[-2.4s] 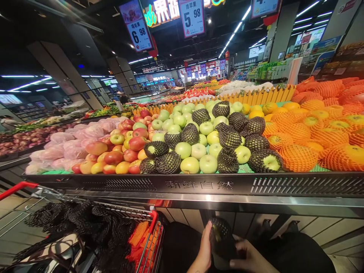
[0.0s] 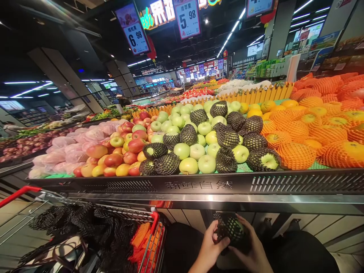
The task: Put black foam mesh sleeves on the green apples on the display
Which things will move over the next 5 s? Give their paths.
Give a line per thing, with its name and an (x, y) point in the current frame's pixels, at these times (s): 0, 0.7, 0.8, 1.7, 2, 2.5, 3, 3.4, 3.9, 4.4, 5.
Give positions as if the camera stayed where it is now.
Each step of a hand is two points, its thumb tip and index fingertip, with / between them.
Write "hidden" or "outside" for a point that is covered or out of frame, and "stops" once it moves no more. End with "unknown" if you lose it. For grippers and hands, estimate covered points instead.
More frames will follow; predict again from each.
green apple: (234, 230) (233, 238) (235, 243) (224, 227) (203, 157) (206, 151) (249, 204) (254, 221) (252, 219) (245, 216) (249, 225)
black foam mesh sleeve: (232, 231) (232, 238) (235, 243) (222, 229) (203, 158) (206, 152) (247, 205) (252, 221) (247, 217) (239, 215) (243, 228)
left hand: (229, 239)/(227, 223) (238, 261)/(223, 219) outside/(230, 221) (228, 246)/(220, 213) (217, 166)/(195, 146) (218, 158)/(196, 138) (253, 223)/(247, 193) (250, 238)/(264, 204) (261, 253)/(241, 183) (244, 247)/(233, 189) (248, 263)/(233, 199)
right hand: (233, 243)/(238, 221) (247, 234)/(238, 221) (247, 239)/(238, 223) (238, 244)/(239, 219) (236, 252)/(235, 224) (255, 245)/(256, 224) (278, 215)/(276, 206) (263, 236)/(258, 202) (263, 241)/(260, 205) (267, 246)/(258, 199) (250, 272)/(245, 186)

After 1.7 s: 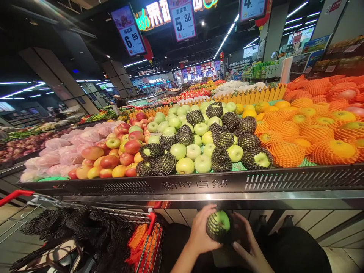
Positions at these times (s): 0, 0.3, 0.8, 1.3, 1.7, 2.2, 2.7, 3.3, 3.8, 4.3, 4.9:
green apple: (220, 225) (199, 156) (201, 151) (243, 202) (247, 217) (245, 215) (239, 213) (242, 221) (249, 213) (228, 199) (202, 130)
black foam mesh sleeve: (218, 227) (199, 157) (201, 151) (241, 202) (246, 217) (240, 213) (233, 212) (237, 224) (250, 217) (233, 197) (203, 131)
left hand: (224, 243)/(216, 211) (211, 165)/(190, 146) (213, 157)/(192, 138) (246, 218)/(239, 190) (243, 233)/(255, 200) (252, 246)/(235, 181) (237, 241)/(227, 187) (240, 256)/(227, 196) (236, 237)/(236, 194) (241, 213)/(222, 180) (208, 134)/(196, 121)
right hand: (234, 240)/(235, 217) (232, 248)/(230, 222) (250, 241)/(250, 221) (268, 210)/(266, 200) (255, 230)/(249, 198) (254, 235)/(252, 201) (258, 239)/(250, 195) (242, 264)/(239, 184) (242, 233)/(252, 195) (240, 226)/(254, 198) (267, 234)/(286, 209)

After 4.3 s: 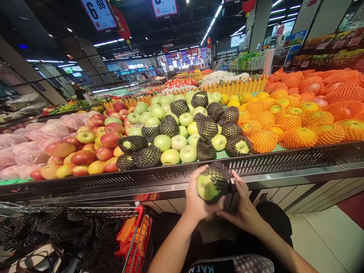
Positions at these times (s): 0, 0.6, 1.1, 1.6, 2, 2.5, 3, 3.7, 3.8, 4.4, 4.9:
green apple: (210, 184) (186, 120) (187, 122) (186, 126) stops
black foam mesh sleeve: (215, 182) (187, 121) (189, 124) (186, 128) stops
black foam mesh sleeve: hidden hidden hidden hidden hidden (88, 243) (214, 222) (210, 198) (211, 199) (211, 205) (219, 198)
left hand: (222, 195)/(205, 168) (193, 124)/(180, 111) (196, 124)/(183, 119) (106, 198)/(82, 202) (102, 248)/(93, 256) (99, 247)/(95, 251) (214, 238)/(216, 211) (203, 204)/(196, 200) (205, 208)/(199, 204) (201, 217)/(211, 214) (209, 214)/(215, 207)
right hand: (222, 206)/(233, 181) (245, 210)/(260, 188) (243, 207)/(256, 186) (240, 212)/(237, 200) (226, 216)/(222, 207) (232, 214)/(226, 205) (218, 233)/(214, 206) (225, 198)/(228, 193) (223, 200)/(225, 191) (220, 199)/(218, 204) (228, 195)/(229, 196)

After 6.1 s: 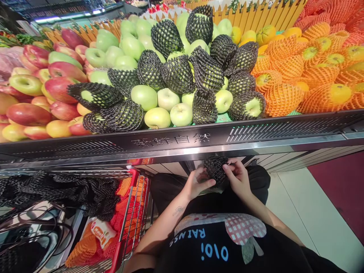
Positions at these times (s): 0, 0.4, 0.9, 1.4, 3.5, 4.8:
green apple: (181, 114) (181, 114) (181, 114) (181, 114) (179, 111) (227, 200)
black foam mesh sleeve: (217, 171) (207, 173) (203, 174) (205, 165) hidden hidden
left hand: (217, 182)/(215, 172) (204, 169)/(201, 169) (197, 162)/(194, 164) (206, 171)/(192, 153) (191, 119)/(173, 108) (224, 204)/(235, 198)
right hand: (224, 166)/(226, 166) (215, 183)/(215, 171) (200, 191)/(204, 175) (204, 181)/(205, 170) unknown

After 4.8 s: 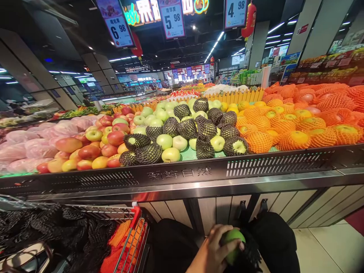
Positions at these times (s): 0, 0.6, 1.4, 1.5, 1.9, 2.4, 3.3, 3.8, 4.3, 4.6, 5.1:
green apple: (233, 244) (220, 236) (218, 232) (218, 231) (217, 226) (213, 224) (223, 238) (229, 232) (233, 239) (230, 240) (190, 185)
black foam mesh sleeve: hidden (233, 247) (222, 249) (220, 248) (220, 241) (223, 240) (222, 241) (224, 230) (230, 231) (228, 235) (193, 180)
left hand: (231, 253)/(241, 240) (227, 258)/(220, 222) (221, 239)/(218, 222) (221, 242)/(217, 222) (221, 237)/(215, 217) (215, 226)/(212, 214) (217, 239)/(218, 224) (219, 233)/(217, 227) (216, 232)/(216, 231) (222, 259)/(214, 221) (199, 195)/(180, 175)

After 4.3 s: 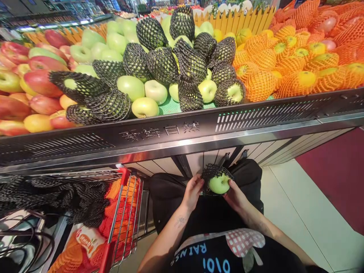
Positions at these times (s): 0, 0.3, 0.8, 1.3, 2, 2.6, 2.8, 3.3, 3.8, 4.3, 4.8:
green apple: (218, 182) (216, 183) (175, 142) (169, 97) stops
black foam mesh sleeve: (216, 177) (215, 180) (178, 135) (169, 98) (165, 100) stops
black foam mesh sleeve: hidden hidden hidden hidden hidden hidden hidden (37, 213) (114, 186) (212, 189) (214, 198)
left hand: (204, 179)/(204, 178) (209, 197)/(203, 172) (186, 151)/(159, 130) (176, 109)/(165, 86) (159, 127)/(127, 103) (70, 195)/(63, 200) unknown
right hand: (227, 179)/(220, 176) (224, 179)/(217, 175) (232, 172)/(211, 174) (236, 171)/(217, 170) (233, 172)/(215, 173) (226, 171)/(208, 175) (229, 172)/(211, 174) (231, 173)/(213, 174) (215, 184)/(205, 181) (222, 187)/(218, 182) (227, 196)/(216, 198)

